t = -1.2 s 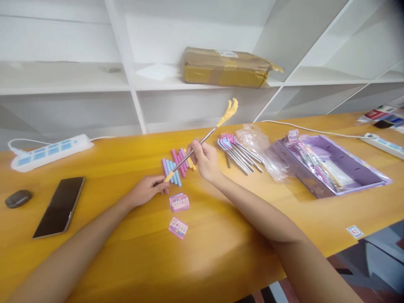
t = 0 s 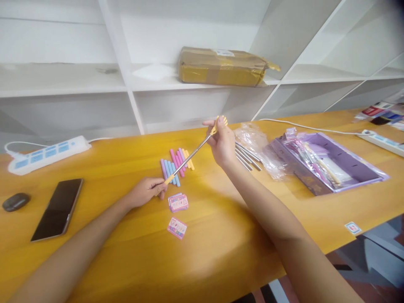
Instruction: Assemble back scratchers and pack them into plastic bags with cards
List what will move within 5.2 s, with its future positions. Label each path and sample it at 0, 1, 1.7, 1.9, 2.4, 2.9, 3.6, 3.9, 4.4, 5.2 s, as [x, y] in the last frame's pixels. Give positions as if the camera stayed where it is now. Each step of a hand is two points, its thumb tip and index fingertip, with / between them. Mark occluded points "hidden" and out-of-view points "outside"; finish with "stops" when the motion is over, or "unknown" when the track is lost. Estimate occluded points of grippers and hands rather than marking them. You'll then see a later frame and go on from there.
telescopic metal rod with yellow claw: [198, 149] [189, 156] [180, 166] [177, 170] [174, 170] [176, 167] [272, 150] [271, 148] [254, 143] [187, 162]
yellow handle grip: [168, 181] [167, 182] [168, 182] [167, 183] [163, 182] [162, 180] [172, 189] hidden hidden hidden
left hand: [167, 185]/[163, 194] [167, 187]/[161, 197] [168, 187]/[162, 197] [168, 187]/[161, 197] [167, 185]/[160, 194] [165, 180]/[159, 192] [174, 190]/[164, 199] [172, 190]/[161, 200] [171, 189]/[161, 199] [164, 183]/[156, 195]
right hand: [222, 114]/[205, 127] [204, 130]/[188, 144] [187, 151]/[173, 161] [183, 155]/[170, 165] [178, 157]/[165, 167] [186, 146]/[173, 158] [396, 100]/[362, 93] [392, 91]/[360, 90] [353, 84]/[314, 94] [200, 139]/[179, 152]

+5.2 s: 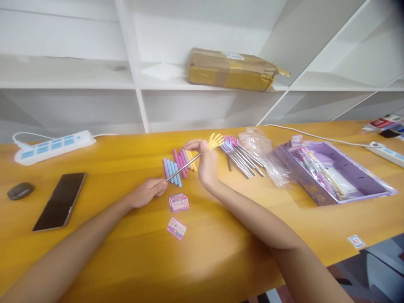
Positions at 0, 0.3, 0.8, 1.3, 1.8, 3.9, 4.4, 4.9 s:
telescopic metal rod with yellow claw: [191, 162] [192, 161] [192, 164] [177, 177] [177, 176] [275, 169] [276, 171] [252, 148]
left hand: [166, 182]/[157, 193] [166, 181]/[157, 192] [167, 184]/[157, 194] [169, 185]/[159, 196] [171, 185]/[160, 195] [174, 193]/[162, 199] [174, 194]/[162, 200] [172, 188]/[160, 198]
right hand: [205, 140]/[184, 152] [211, 129]/[190, 136] [216, 132]/[194, 143] [185, 160]/[168, 177] [184, 156]/[170, 171] unknown

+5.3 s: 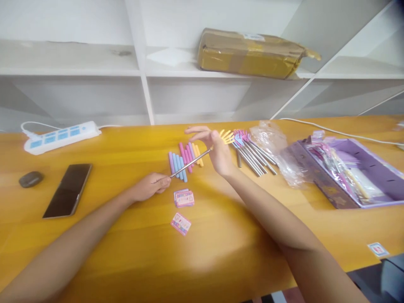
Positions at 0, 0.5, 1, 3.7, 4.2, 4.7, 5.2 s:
telescopic metal rod with yellow claw: [197, 159] [198, 160] [183, 176] [301, 180] [297, 170] [272, 143] [198, 160]
left hand: [172, 179]/[161, 189] [172, 178]/[161, 189] [178, 181]/[166, 192] [176, 190]/[160, 192] [175, 189]/[161, 192] [175, 184]/[160, 190] [170, 178]/[158, 188]
right hand: [219, 130]/[192, 147] [224, 130]/[192, 144] [185, 162]/[166, 171] unknown

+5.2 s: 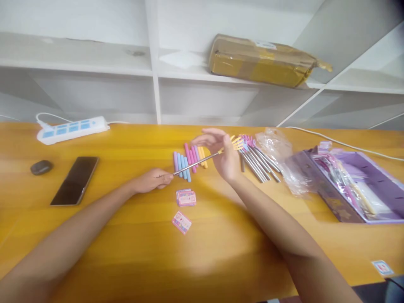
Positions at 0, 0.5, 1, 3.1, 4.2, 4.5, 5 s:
telescopic metal rod with yellow claw: [203, 160] [202, 162] [187, 176] [174, 158] [180, 157] [180, 157] [226, 132]
yellow handle grip: hidden hidden hidden [159, 179] hidden hidden [203, 154]
clear plastic bag: hidden hidden hidden hidden [134, 156] [145, 146] [140, 146]
left hand: [174, 176]/[161, 185] [173, 177]/[159, 186] [178, 182]/[164, 191] [171, 163]/[160, 176] [177, 180]/[180, 167] [175, 168]/[179, 167] [169, 160]/[175, 168]
right hand: [232, 131]/[207, 131] [223, 139]/[197, 134] [189, 165]/[166, 170] [321, 148]/[327, 149] [173, 195]/[169, 167] [182, 155]/[190, 156] [226, 129]/[214, 139]

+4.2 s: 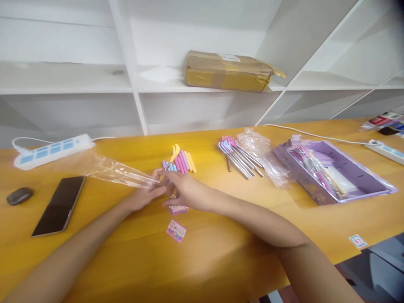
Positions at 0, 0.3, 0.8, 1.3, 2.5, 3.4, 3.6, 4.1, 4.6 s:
telescopic metal rod with yellow claw: [168, 167] [168, 167] [206, 139] [178, 173] [168, 171] [151, 174] [152, 174] [157, 169] [153, 166]
yellow handle grip: hidden hidden [188, 162] [211, 174] [184, 175] [168, 194] [168, 195] [169, 189] [165, 183]
clear plastic bag: [121, 173] [133, 161] [127, 161] [126, 160] [118, 160] [136, 159] [139, 159] [157, 169] [156, 171]
left hand: [167, 190]/[170, 176] [164, 179]/[168, 177] [157, 172]/[164, 178] [153, 166]/[157, 169] [150, 166]/[151, 169] [161, 178]/[162, 181] [163, 179]/[163, 181] [178, 203]/[181, 199] [175, 194]/[176, 192]
right hand: [164, 206]/[157, 178] [169, 165]/[177, 165] [204, 138]/[197, 147] [179, 173]/[185, 177] [182, 179]/[189, 181] [178, 208]/[180, 204] [177, 208]/[183, 205] [179, 207]/[191, 201] [182, 207]/[188, 197]

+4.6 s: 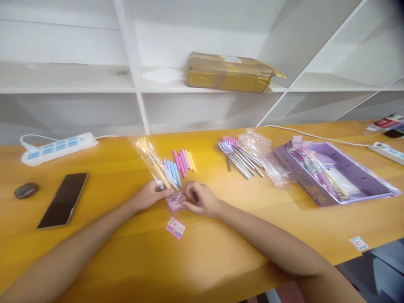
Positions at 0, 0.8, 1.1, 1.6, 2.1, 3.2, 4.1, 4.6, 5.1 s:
telescopic metal rod with yellow claw: [154, 164] [156, 159] [164, 165] [164, 167] [163, 168] [163, 171] [163, 170] [166, 168] [166, 168]
yellow handle grip: [165, 180] [163, 178] [170, 183] [173, 187] [174, 189] stops
clear plastic bag: [157, 168] [160, 171] [165, 169] [164, 168] [162, 167] [160, 167] [162, 168] [165, 169] [165, 169]
left hand: [174, 191]/[176, 189] [169, 182]/[172, 175] [176, 195]/[177, 189] [177, 205]/[179, 190] [177, 200]/[178, 189] [177, 203]/[179, 195] [177, 202]/[178, 195] [176, 202]/[179, 193] [172, 190]/[175, 186]
right hand: [181, 204]/[187, 195] [180, 205]/[178, 202] [180, 202]/[179, 199] [181, 196]/[182, 195] [181, 194]/[180, 189] [177, 199]/[187, 197] [179, 197]/[189, 200] [181, 195]/[187, 201] [181, 200]/[187, 205]

